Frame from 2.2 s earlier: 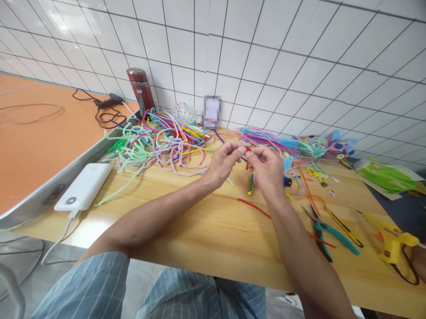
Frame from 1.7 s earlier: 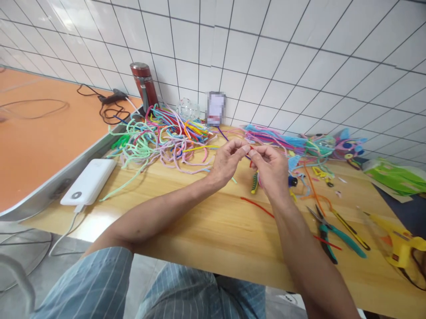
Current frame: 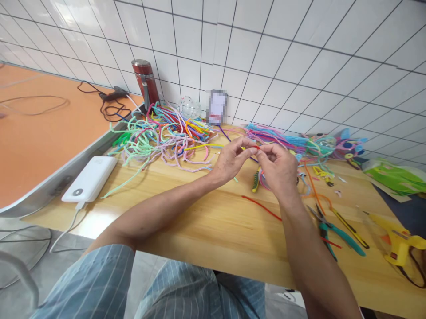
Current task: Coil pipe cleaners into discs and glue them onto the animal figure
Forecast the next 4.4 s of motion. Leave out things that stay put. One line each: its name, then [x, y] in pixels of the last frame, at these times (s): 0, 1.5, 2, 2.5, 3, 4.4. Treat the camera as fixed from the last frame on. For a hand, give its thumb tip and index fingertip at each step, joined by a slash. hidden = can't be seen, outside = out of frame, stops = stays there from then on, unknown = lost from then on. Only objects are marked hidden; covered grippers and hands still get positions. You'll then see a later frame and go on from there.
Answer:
red pipe cleaner: [258, 148] [258, 148] [255, 151] [256, 150] [255, 148] [267, 163]
left hand: [260, 148]/[253, 150] [258, 146]/[255, 150] [257, 146]/[252, 152] [259, 145]/[253, 150] [258, 144]/[251, 150] [266, 161]/[260, 166]
right hand: [255, 151]/[254, 153] [254, 150]/[257, 154] [255, 154]/[256, 151] [254, 151]/[257, 151] [252, 151]/[256, 150] [264, 166]/[273, 159]

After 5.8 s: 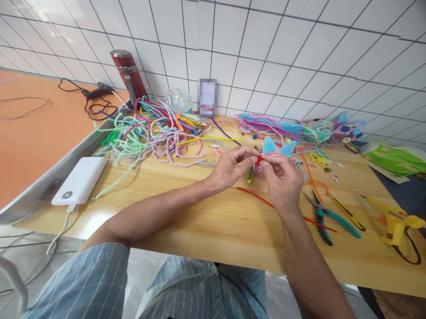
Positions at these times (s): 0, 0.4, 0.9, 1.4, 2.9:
left hand: [260, 160]/[260, 159] [258, 162]/[260, 163] [256, 163]/[256, 165] [252, 167]/[253, 169] [265, 163]/[258, 164]
right hand: [261, 163]/[260, 158] [262, 163]/[259, 160] [260, 165]/[259, 160] [259, 167]/[255, 166] [263, 162]/[261, 159]

